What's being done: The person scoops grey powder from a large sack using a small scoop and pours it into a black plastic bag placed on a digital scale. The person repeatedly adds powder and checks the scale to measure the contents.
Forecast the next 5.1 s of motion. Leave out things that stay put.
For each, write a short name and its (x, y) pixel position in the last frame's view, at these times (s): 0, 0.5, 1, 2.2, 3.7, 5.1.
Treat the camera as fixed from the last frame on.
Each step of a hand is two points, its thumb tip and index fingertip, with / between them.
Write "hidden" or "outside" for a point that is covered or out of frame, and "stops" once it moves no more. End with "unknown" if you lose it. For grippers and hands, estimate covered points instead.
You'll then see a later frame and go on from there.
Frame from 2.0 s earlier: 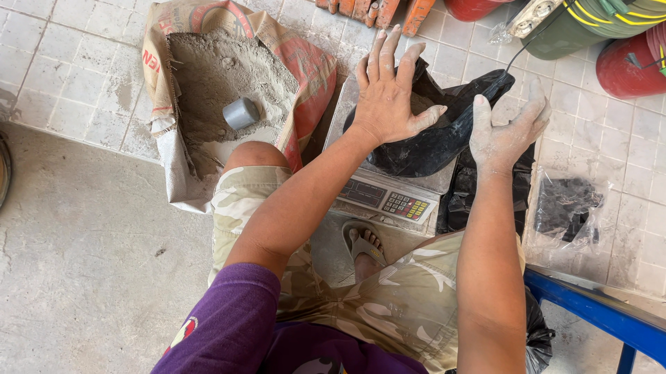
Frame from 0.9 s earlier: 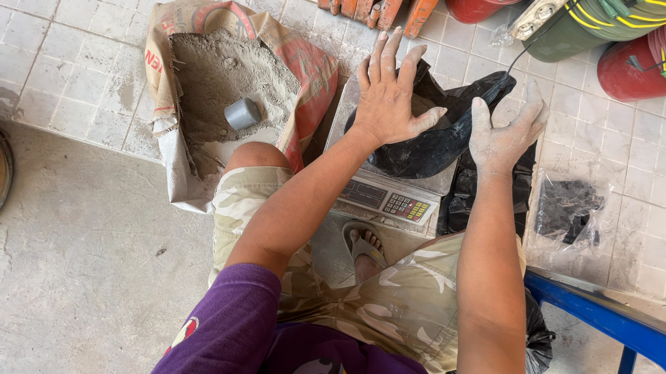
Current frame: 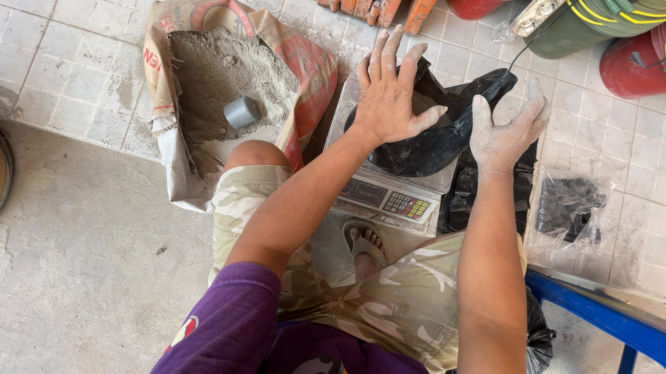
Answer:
black plastic bag: (429, 133) (429, 133) (429, 133) (429, 133) (429, 133) (203, 127)
left hand: (448, 110)/(423, 47) (447, 111)/(424, 47) (447, 110)/(422, 46) (446, 111)/(420, 48) (437, 101)/(410, 53) (166, 69)/(142, 96)
right hand: (480, 97)/(531, 80) (480, 98)/(533, 82) (479, 98)/(532, 82) (477, 100)/(532, 82) (473, 102)/(531, 84) (274, 34)/(310, 58)

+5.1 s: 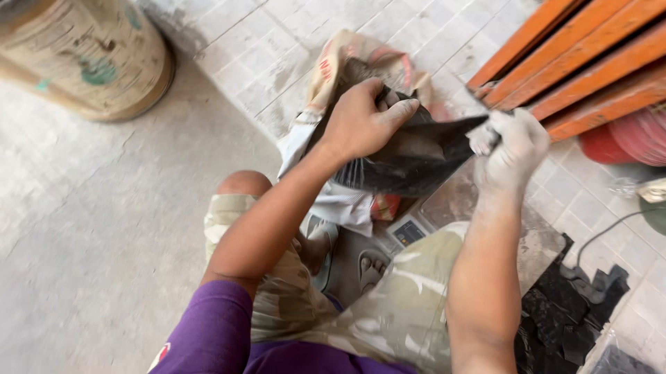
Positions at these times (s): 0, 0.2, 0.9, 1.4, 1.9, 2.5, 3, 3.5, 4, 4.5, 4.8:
black plastic bag: (408, 154) (365, 148) (340, 156) (327, 143) (327, 149) (332, 152) (333, 159) (321, 168) (323, 163) (333, 158) (350, 167)
small grey scoop cup: hidden hidden (355, 135) (357, 135) (340, 130) (378, 122) (377, 118) (340, 134) (362, 121) (363, 138) (362, 139)
left hand: (415, 104)/(383, 113) (360, 106)/(344, 111) (339, 132)/(327, 139) (332, 146)/(324, 154) (318, 136)/(317, 149) (314, 124)/(315, 137) (321, 130)/(324, 144) (306, 116)/(312, 122) (304, 115)/(315, 125) (310, 114)/(313, 126) (331, 114)/(331, 129)
right hand: (492, 114)/(511, 144) (414, 110)/(420, 120) (360, 126)/(370, 123) (349, 137)/(369, 131) (327, 130)/(337, 124) (366, 129)/(389, 109) (369, 121)/(382, 110) (331, 153)/(344, 114) (350, 130)/(373, 110) (359, 126)/(379, 128) (387, 157)/(389, 158)

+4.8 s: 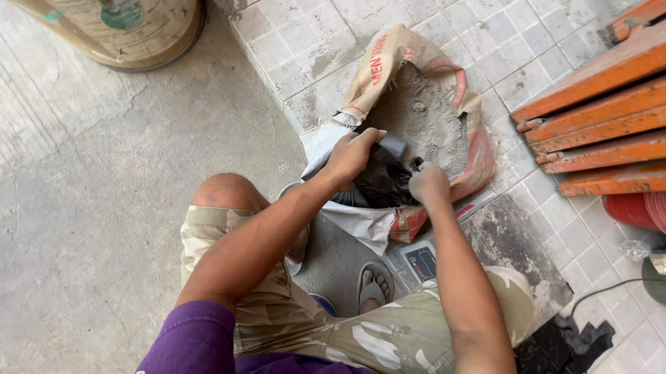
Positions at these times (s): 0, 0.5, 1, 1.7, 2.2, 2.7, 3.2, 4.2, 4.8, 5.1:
black plastic bag: (381, 181) (437, 186) (577, 272) (596, 324) (569, 305) (577, 315) (577, 313) (592, 334) stops
left hand: (386, 131)/(376, 141) (453, 120)/(436, 127) (592, 189)/(570, 192) outside/(646, 277) (599, 276)/(595, 272) (606, 278)/(591, 267) (612, 301)/(588, 272) (620, 326)/(610, 259) (616, 325)/(608, 261) (613, 325)/(605, 261)
right hand: (416, 173)/(417, 173) (494, 153)/(499, 171) outside outside (660, 337)/(642, 336) (657, 353)/(659, 367) (631, 326)/outside (664, 362)/outside (663, 364)/outside (656, 354)/outside

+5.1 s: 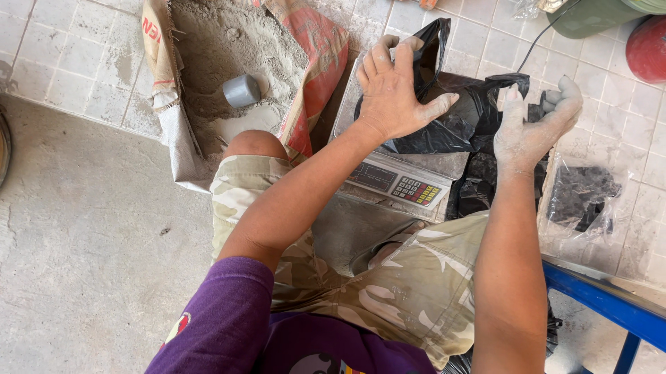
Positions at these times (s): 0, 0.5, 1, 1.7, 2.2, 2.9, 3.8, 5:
black plastic bag: (450, 118) (450, 118) (450, 118) (450, 118) (433, 113) (441, 109) (430, 111) (435, 112)
left hand: (457, 97)/(416, 45) (456, 100)/(420, 50) (457, 101)/(420, 50) (455, 101)/(420, 58) (446, 53)/(439, 70) (440, 48)/(416, 60) (435, 77)/(398, 53) (444, 80)/(410, 56)
right hand: (514, 93)/(562, 80) (511, 92)/(558, 79) (510, 92)/(558, 79) (507, 95)/(551, 81) (517, 101)/(519, 103) (500, 78)/(510, 87) (498, 66)/(543, 72) (497, 77)/(538, 80)

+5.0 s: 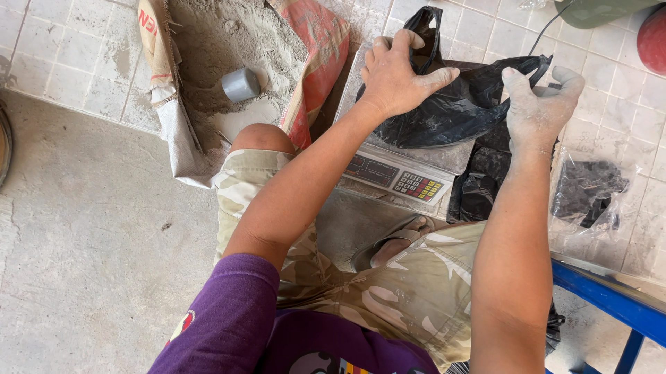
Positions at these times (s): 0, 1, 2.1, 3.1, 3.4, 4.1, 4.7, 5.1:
black plastic bag: (445, 108) (353, 82) (201, 105) (185, 130) (194, 158) (190, 135) (193, 136) (177, 140)
small grey scoop cup: (240, 84) (240, 84) (258, 39) (229, 27) (223, 121) (235, 113) (229, 68) (210, 73)
left hand: (455, 74)/(420, 49) outside (174, 105)/(183, 115) (161, 110)/(181, 118) (138, 104)/(171, 107) (148, 105)/(181, 109) (138, 100)/(176, 103) (118, 99)/(162, 101)
right hand: (510, 70)/(553, 73) outside/(512, 18) (238, 48)/(252, 39) (238, 50)/(222, 4) (211, 120)/(213, 103) (224, 129)/(237, 115) (226, 73)/(244, 49) (214, 79)/(225, 39)

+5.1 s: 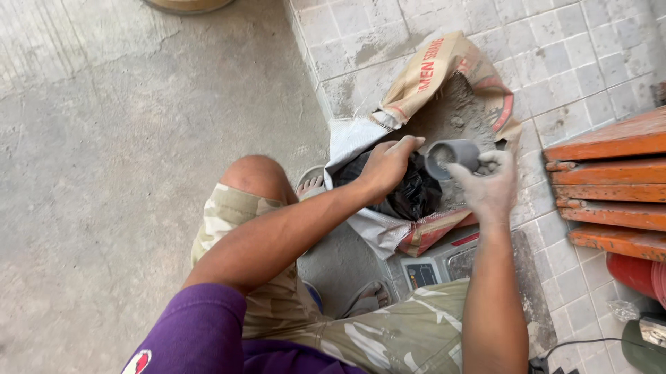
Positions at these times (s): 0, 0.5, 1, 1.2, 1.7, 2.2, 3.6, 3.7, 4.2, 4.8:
black plastic bag: (408, 189) (396, 199) (403, 188) (402, 186) (404, 187) (386, 196) (408, 187) (401, 194) (405, 199) (410, 194)
small grey scoop cup: (452, 159) (427, 169) (481, 125) (491, 121) (482, 139) (414, 172) (420, 150) stops
left hand: (418, 137)/(417, 148) (420, 137)/(416, 151) (418, 142)/(419, 158) (419, 140)/(403, 161) (418, 141)/(405, 162) (414, 134)/(416, 146) (416, 150)/(417, 167) (426, 154)/(420, 167) (429, 164)/(414, 165) (427, 163)/(407, 155)
right hand: (449, 164)/(485, 155) (418, 178)/(451, 167) (463, 137)/(495, 129) (475, 136)/(501, 132) (484, 139)/(504, 153) (403, 187)/(425, 189) (436, 154)/(442, 158) (423, 167)/(422, 170) (433, 208)/(433, 212) (450, 183)/(455, 193)

